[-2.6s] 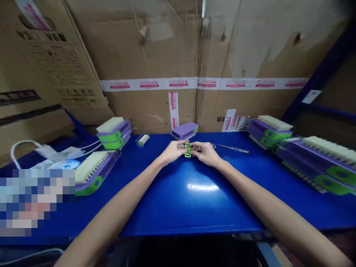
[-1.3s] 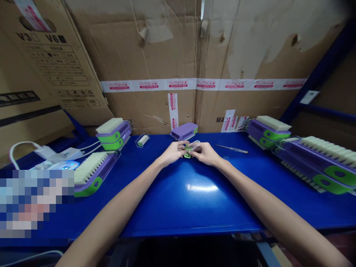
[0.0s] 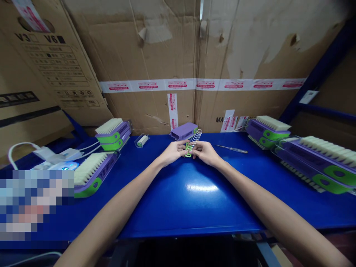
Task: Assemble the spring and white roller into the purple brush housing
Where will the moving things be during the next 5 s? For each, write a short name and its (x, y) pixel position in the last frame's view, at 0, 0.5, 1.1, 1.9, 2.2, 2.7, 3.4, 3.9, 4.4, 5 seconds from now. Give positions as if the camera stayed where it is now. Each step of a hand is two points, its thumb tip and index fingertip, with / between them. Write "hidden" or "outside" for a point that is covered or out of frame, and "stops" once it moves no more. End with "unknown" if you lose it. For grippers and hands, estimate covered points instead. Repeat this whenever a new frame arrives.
green plate with metal spring: (190, 148) (188, 148) (187, 149) (188, 148) (186, 147) (188, 145) (171, 135) (151, 137) (161, 139) (176, 139)
left hand: (191, 153)/(191, 140) (193, 153)/(194, 144) (189, 156)/(193, 146) (192, 156)/(192, 146) (190, 155)/(188, 139) (187, 151)/(188, 137) (177, 139)/(170, 131) (156, 137)/(149, 134) (171, 143)/(160, 138) (186, 143)/(174, 130)
right hand: (189, 152)/(188, 149) (189, 152)/(186, 148) (188, 153)/(185, 147) (190, 151)/(185, 145) (187, 151)/(186, 145) (188, 147)/(187, 143) (193, 142)/(193, 140) (197, 140)/(196, 140) (197, 140)/(196, 140) (191, 146)/(191, 135)

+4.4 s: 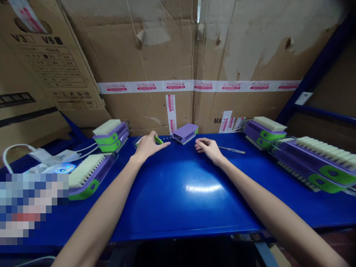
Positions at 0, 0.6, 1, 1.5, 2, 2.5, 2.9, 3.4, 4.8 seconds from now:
green plate with metal spring: (160, 140) (175, 140) (176, 140) (179, 147) (174, 147) hidden hidden hidden hidden
purple brush housing: (185, 133) (187, 133) (188, 134) (193, 144) (190, 145) stops
white roller: (141, 141) (141, 141) (141, 141) (141, 141) (141, 141) (141, 141) (141, 141) (143, 139) (157, 138)
left hand: (169, 144)/(158, 140) (185, 144)/(172, 131) (184, 144)/(179, 132) (181, 140)/(178, 136) (178, 144)/(175, 142) (177, 149)/(179, 146) (166, 139)/(164, 140) (148, 141)/(143, 136) (161, 132)/(159, 132)
right hand: (195, 141)/(195, 142) (189, 147)/(189, 136) (195, 143)/(196, 132) (195, 152)/(198, 133) (192, 154)/(195, 136) (190, 154)/(193, 137) (191, 153)/(194, 137) (191, 153)/(194, 137) (192, 154)/(194, 134)

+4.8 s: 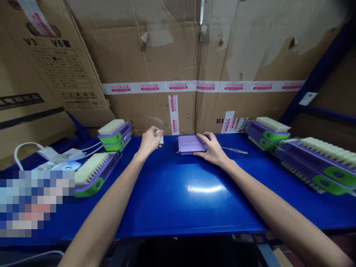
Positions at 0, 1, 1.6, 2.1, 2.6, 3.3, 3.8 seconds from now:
white roller: (160, 137) (178, 143) (177, 142) (178, 141) (177, 140) (176, 144) (178, 137)
left hand: (164, 132)/(161, 132) (184, 153)/(180, 138) (184, 149)/(180, 140) (187, 150)/(183, 137) (188, 150)/(180, 135) (186, 151)/(181, 140) (165, 132)/(162, 128)

